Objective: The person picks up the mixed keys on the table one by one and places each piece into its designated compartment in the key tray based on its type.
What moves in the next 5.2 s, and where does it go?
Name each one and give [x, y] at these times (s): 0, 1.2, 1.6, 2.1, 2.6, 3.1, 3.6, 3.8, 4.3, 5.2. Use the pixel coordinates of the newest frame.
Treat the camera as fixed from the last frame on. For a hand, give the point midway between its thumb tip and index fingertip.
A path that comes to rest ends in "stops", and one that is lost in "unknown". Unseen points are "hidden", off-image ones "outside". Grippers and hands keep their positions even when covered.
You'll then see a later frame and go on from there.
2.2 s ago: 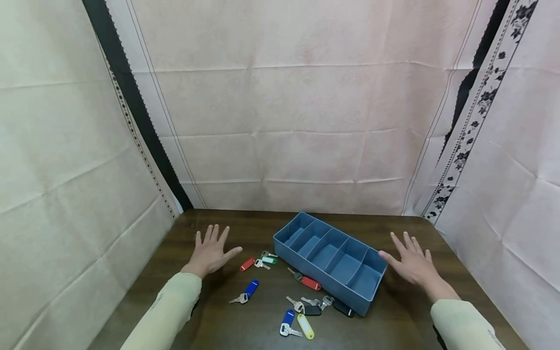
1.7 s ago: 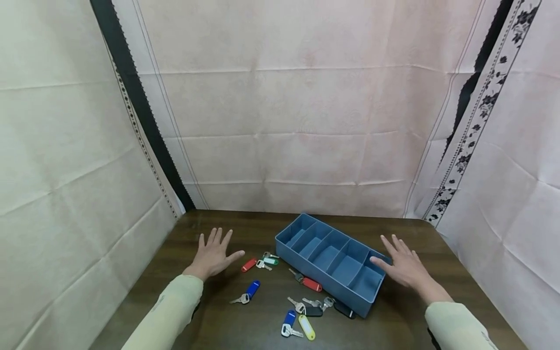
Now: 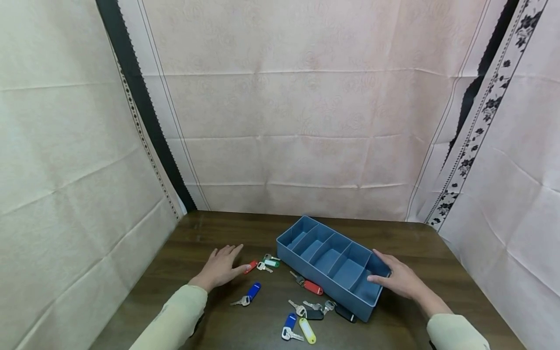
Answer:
key with red tag: [254, 264] [254, 264] [254, 264] [254, 264] [253, 266] [250, 266] [253, 258] [253, 252] [261, 242] [281, 231]
left hand: [243, 256] [251, 261] [253, 263] [255, 265] [255, 265] [252, 260] [250, 252] [252, 247] [258, 237] [279, 222]

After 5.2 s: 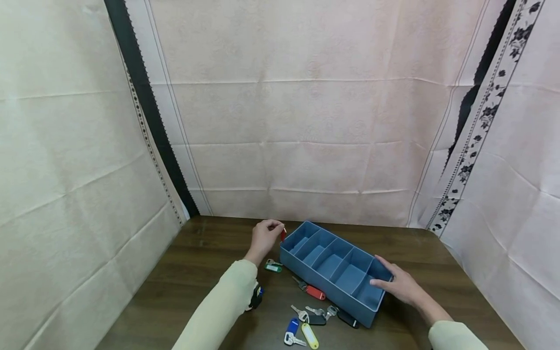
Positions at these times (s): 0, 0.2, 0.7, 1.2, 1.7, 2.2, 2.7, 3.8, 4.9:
key with red tag: [283, 234] [290, 232] [298, 233] [300, 233] hidden hidden hidden hidden hidden
left hand: [282, 226] [287, 225] [296, 224] [299, 224] [295, 222] [291, 220] [281, 226] [291, 264] [303, 290]

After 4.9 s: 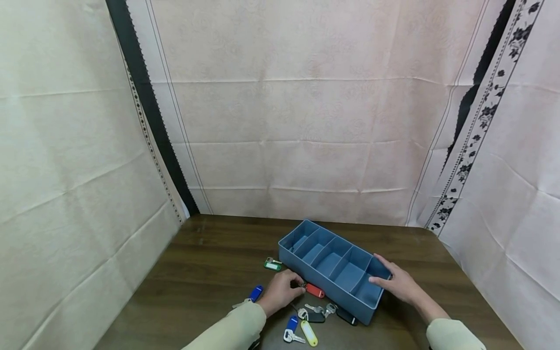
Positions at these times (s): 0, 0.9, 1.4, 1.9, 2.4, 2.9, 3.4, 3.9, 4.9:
key with red tag: [309, 288] [310, 287] [306, 285] [300, 277] [296, 263] [292, 242] [293, 221] [299, 217] hidden
left hand: [302, 288] [303, 288] [300, 284] [295, 274] [292, 261] [286, 238] [287, 219] stops

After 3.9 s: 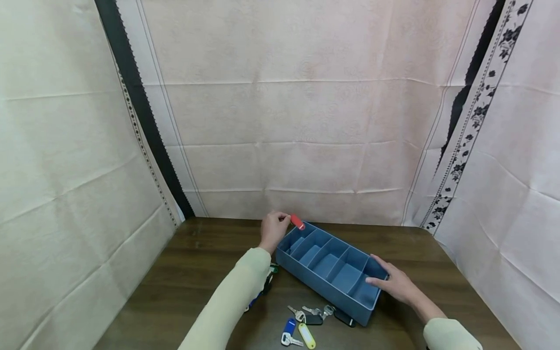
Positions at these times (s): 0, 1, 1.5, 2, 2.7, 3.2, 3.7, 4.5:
left hand: [289, 217] [284, 217] [274, 219] [263, 224] [253, 244] [257, 258] [261, 261] [262, 265]

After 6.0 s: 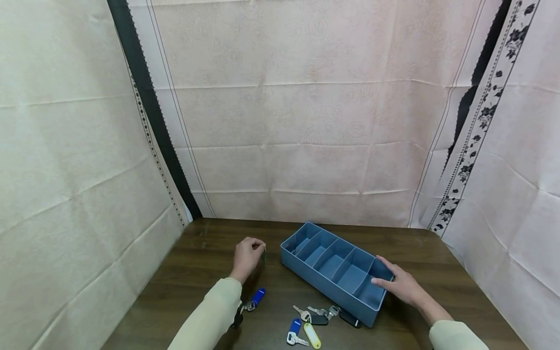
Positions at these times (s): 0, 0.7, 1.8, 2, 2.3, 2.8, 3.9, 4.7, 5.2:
key with green tag: [264, 256] [270, 246] [295, 237] [299, 236] [304, 237] [309, 239] [312, 259] stops
left hand: [263, 245] [269, 235] [294, 226] [298, 226] [304, 226] [310, 228] [311, 227] [297, 232] [281, 246]

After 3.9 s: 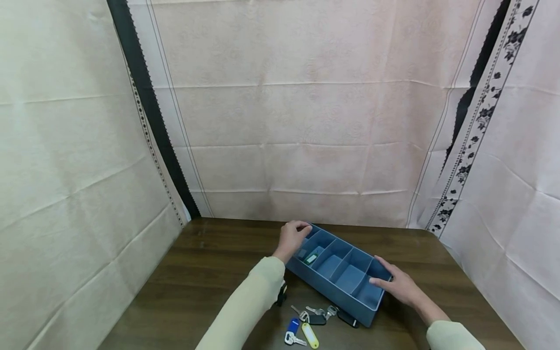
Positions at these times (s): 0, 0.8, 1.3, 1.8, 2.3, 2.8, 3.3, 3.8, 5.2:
key with blue tag: [254, 301] [254, 301] [254, 301] [254, 301] [254, 301] [254, 301] [255, 301] [254, 300] [265, 279]
left hand: [309, 227] [295, 232] [279, 246] [263, 264] [252, 287] [251, 299] [252, 302] [251, 303] [262, 274]

